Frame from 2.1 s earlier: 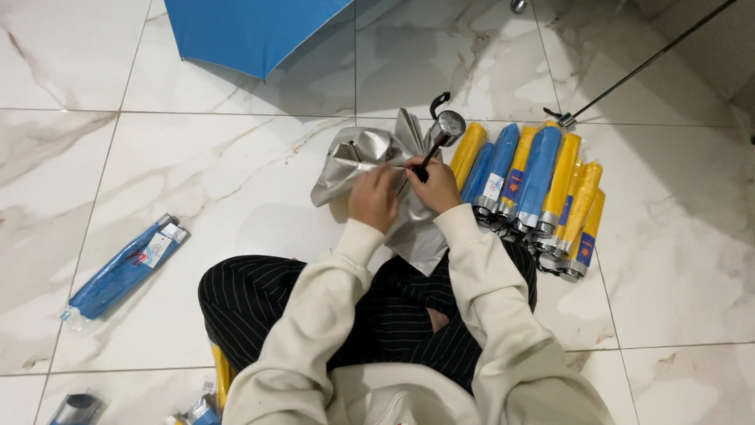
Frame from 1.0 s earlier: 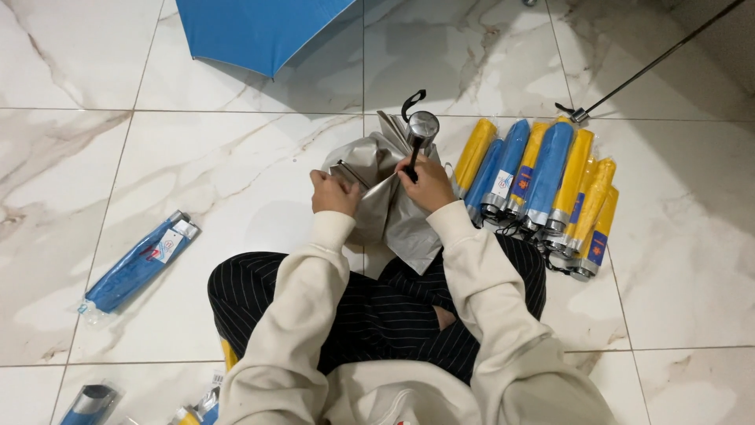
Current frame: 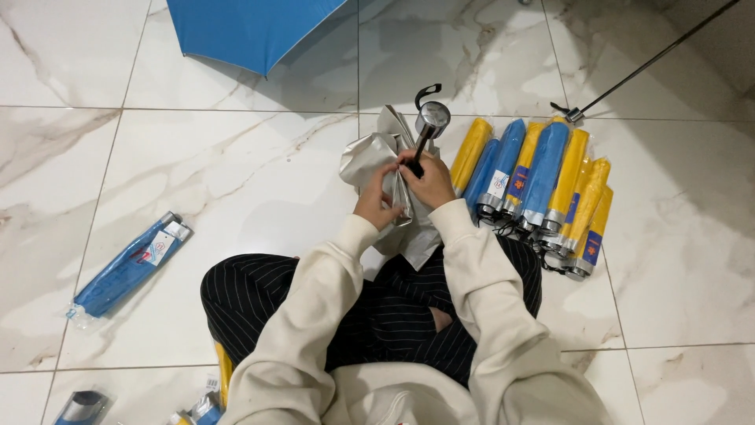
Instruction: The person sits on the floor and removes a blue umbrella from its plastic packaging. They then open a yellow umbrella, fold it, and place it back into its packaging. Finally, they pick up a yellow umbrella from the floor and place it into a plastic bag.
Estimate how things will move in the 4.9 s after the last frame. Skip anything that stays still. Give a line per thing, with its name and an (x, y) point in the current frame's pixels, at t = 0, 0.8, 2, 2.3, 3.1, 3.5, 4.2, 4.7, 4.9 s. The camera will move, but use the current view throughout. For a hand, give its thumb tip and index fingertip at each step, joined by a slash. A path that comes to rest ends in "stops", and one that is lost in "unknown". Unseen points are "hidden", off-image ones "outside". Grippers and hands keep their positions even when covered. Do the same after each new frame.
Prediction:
left hand: (400, 209)/(394, 165) (399, 218)/(380, 201) (379, 193)/(380, 179) (367, 200)/(360, 189) (340, 185)/(342, 182) (342, 178)/(338, 152) (332, 173)/(333, 162) (336, 180)/(333, 175) (347, 187)/(345, 183)

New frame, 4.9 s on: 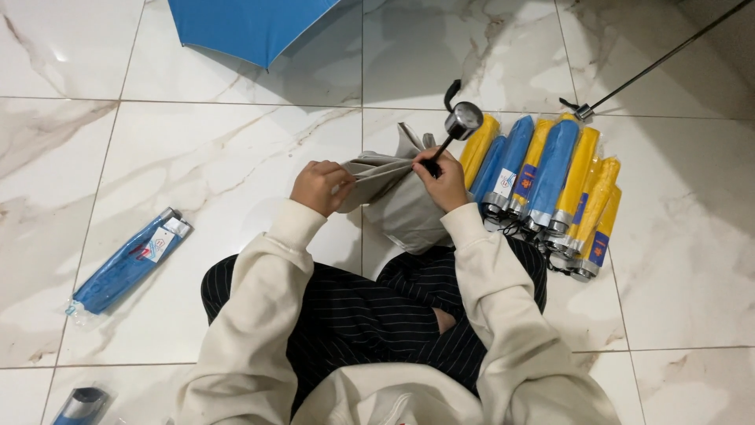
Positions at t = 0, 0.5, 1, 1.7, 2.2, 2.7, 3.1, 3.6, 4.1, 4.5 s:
yellow and silver folding umbrella: (399, 187) (401, 183) (402, 183) (373, 185) (388, 223) (389, 208) (397, 217) (398, 230) (394, 223) (392, 224)
left hand: (353, 186)/(352, 183) (406, 210)/(415, 196) (394, 234)/(395, 171) (358, 211)/(359, 188) (376, 263)/(388, 190) (362, 221)/(373, 193) (374, 244)/(374, 218) (367, 234)/(376, 211) (361, 226)/(376, 203) (358, 237)/(366, 212)
right hand: (415, 165)/(416, 161) (437, 161)/(438, 163) (441, 161)/(444, 168) (442, 197)/(434, 178) (449, 210)/(431, 194) (436, 244)/(431, 234) (440, 215)/(419, 189) (434, 254)/(432, 242) (429, 250)/(425, 236) (431, 248)/(424, 223)

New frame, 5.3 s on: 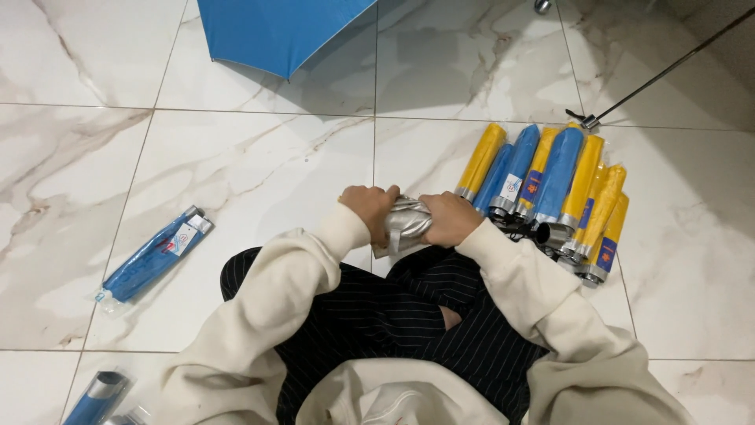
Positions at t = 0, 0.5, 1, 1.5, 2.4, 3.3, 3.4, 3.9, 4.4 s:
yellow and silver folding umbrella: (405, 222) (414, 212) (412, 207) (403, 196) (399, 197) (399, 193) (402, 192) (396, 217) (405, 215)
left hand: (383, 243)/(392, 196) (387, 233)/(407, 197) (381, 225)/(396, 199) (371, 213)/(383, 187) (371, 223)/(379, 179) (370, 203)/(375, 176) (370, 212)/(373, 180) (377, 237)/(381, 199) (380, 233)/(378, 207)
right hand: (422, 236)/(422, 215) (433, 250)/(421, 202) (425, 244)/(419, 183) (427, 210)/(420, 181) (433, 196)/(412, 169) (437, 203)/(413, 168) (441, 186)/(418, 173) (430, 204)/(410, 196) (433, 226)/(428, 203)

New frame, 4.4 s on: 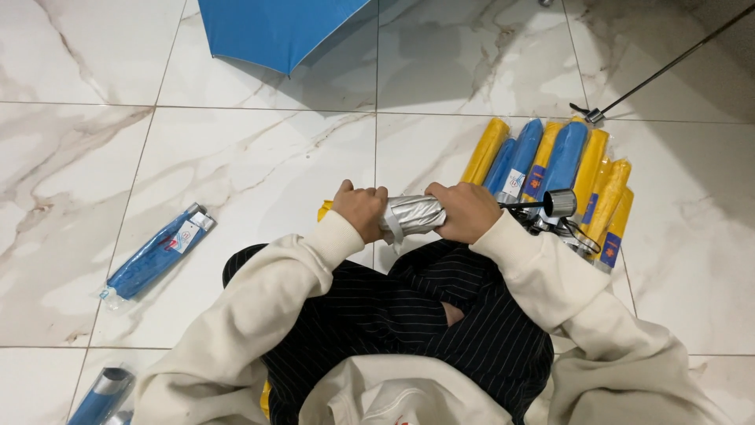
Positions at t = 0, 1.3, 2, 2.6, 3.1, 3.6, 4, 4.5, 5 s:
yellow and silver folding umbrella: (407, 214) (381, 173) (402, 200) (399, 210) (401, 199) (407, 177) (443, 216) (434, 234) (440, 259)
left hand: (382, 231)/(379, 206) (360, 149)/(356, 156) (373, 205)/(380, 187) (367, 228)/(366, 215) (370, 222)/(367, 208) (365, 201)/(363, 184) (402, 211)/(404, 198) (401, 217)/(399, 215) (396, 242)/(399, 232)
right hand: (436, 225)/(429, 201) (431, 216)/(439, 198) (422, 221)/(421, 204) (426, 217)/(422, 200) (431, 218)/(415, 177) (416, 208)/(403, 198) (413, 200)/(405, 187) (413, 182)/(425, 160) (417, 222)/(437, 189)

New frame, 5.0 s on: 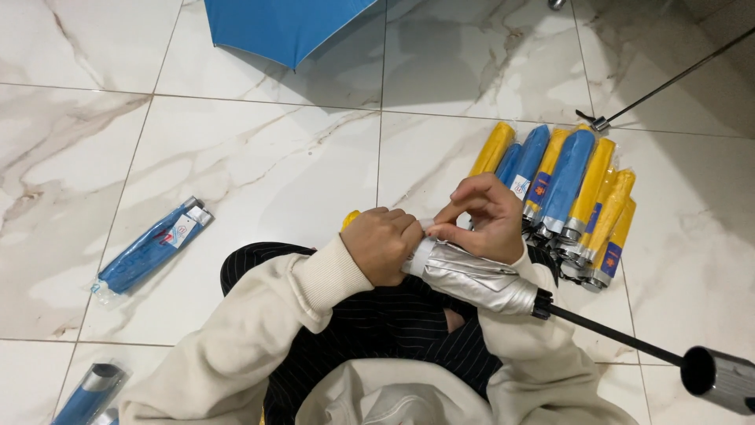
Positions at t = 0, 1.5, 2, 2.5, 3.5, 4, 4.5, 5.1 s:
yellow and silver folding umbrella: (454, 269) (429, 201) (412, 215) (426, 217) (399, 207) stops
blue umbrella sleeve with tag in clear plastic: hidden hidden hidden hidden (223, 405) (223, 405) (223, 405) (174, 389)
left hand: (407, 249)/(411, 238) (400, 243)/(402, 227) (376, 235)/(370, 218) (394, 231)/(391, 213) (348, 230)/(357, 200) (319, 208)/(311, 179) (210, 368)/(185, 352) (198, 359)/(180, 351)
right hand: (432, 231)/(455, 197) (678, 120)/(672, 61) (626, 139)/(565, 108) (546, 162)/(490, 138) (438, 205)/(445, 199) (323, 203)/(326, 186) (198, 365)/(176, 348) (182, 352)/(171, 349)

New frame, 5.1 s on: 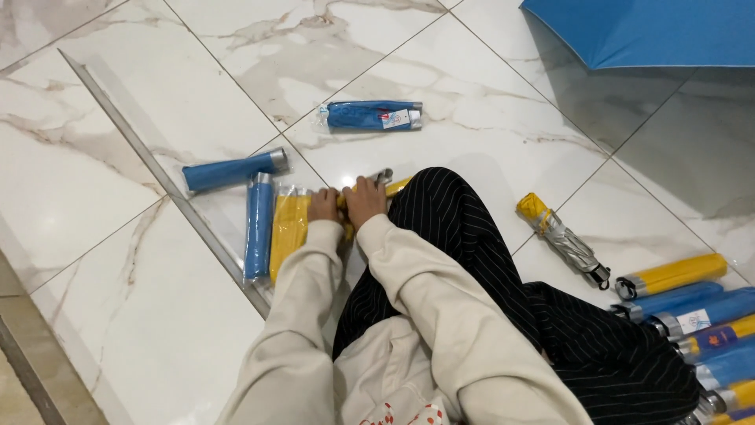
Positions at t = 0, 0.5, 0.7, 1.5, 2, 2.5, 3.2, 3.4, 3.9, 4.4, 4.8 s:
yellow and silver folding umbrella: (563, 240) (563, 240) (563, 240) (563, 240) (563, 240) (563, 240) (563, 240) (563, 240) (563, 240) (566, 238) (569, 257)
yellow umbrella sleeve in clear plastic: (395, 189) (461, 147) (436, 162) (493, 167) (547, 158) (560, 157) (549, 183) (547, 184) (567, 164) (563, 147) (572, 151)
yellow umbrella sleeve with purple label: (346, 213) (398, 142) (408, 150) (507, 107) stops
yellow umbrella sleeve in clear plastic: (289, 233) (293, 200) (321, 167) (494, 133) stops
blue umbrella sleeve in clear plastic: (236, 170) (236, 170) (236, 170) (247, 151) (489, 149) stops
blue umbrella sleeve in clear plastic: (258, 227) (257, 199) (299, 181) (432, 129) stops
blue umbrella sleeve with tag in clear plastic: (336, 216) (325, 182) (345, 162) (477, 103) stops
left hand: (340, 213)/(337, 197) (319, 217)/(267, 172) (344, 199)/(312, 160) (321, 156)/(306, 141) (507, 130)/(492, 109) (577, 179)/(575, 174) (557, 175)/(547, 171) (561, 161)/(532, 167) (564, 201)/(562, 193) (549, 176)/(548, 174) (560, 178)/(564, 181)
right hand: (355, 198)/(349, 191) (429, 133)/(425, 126) (448, 151)/(443, 146) (523, 142)/(537, 147) (564, 151)/(590, 139) (628, 216)/(633, 215) (586, 229)/(582, 242) (581, 227)/(578, 227) (553, 222)/(551, 214) (541, 226)/(557, 208) (595, 220)/(595, 217)

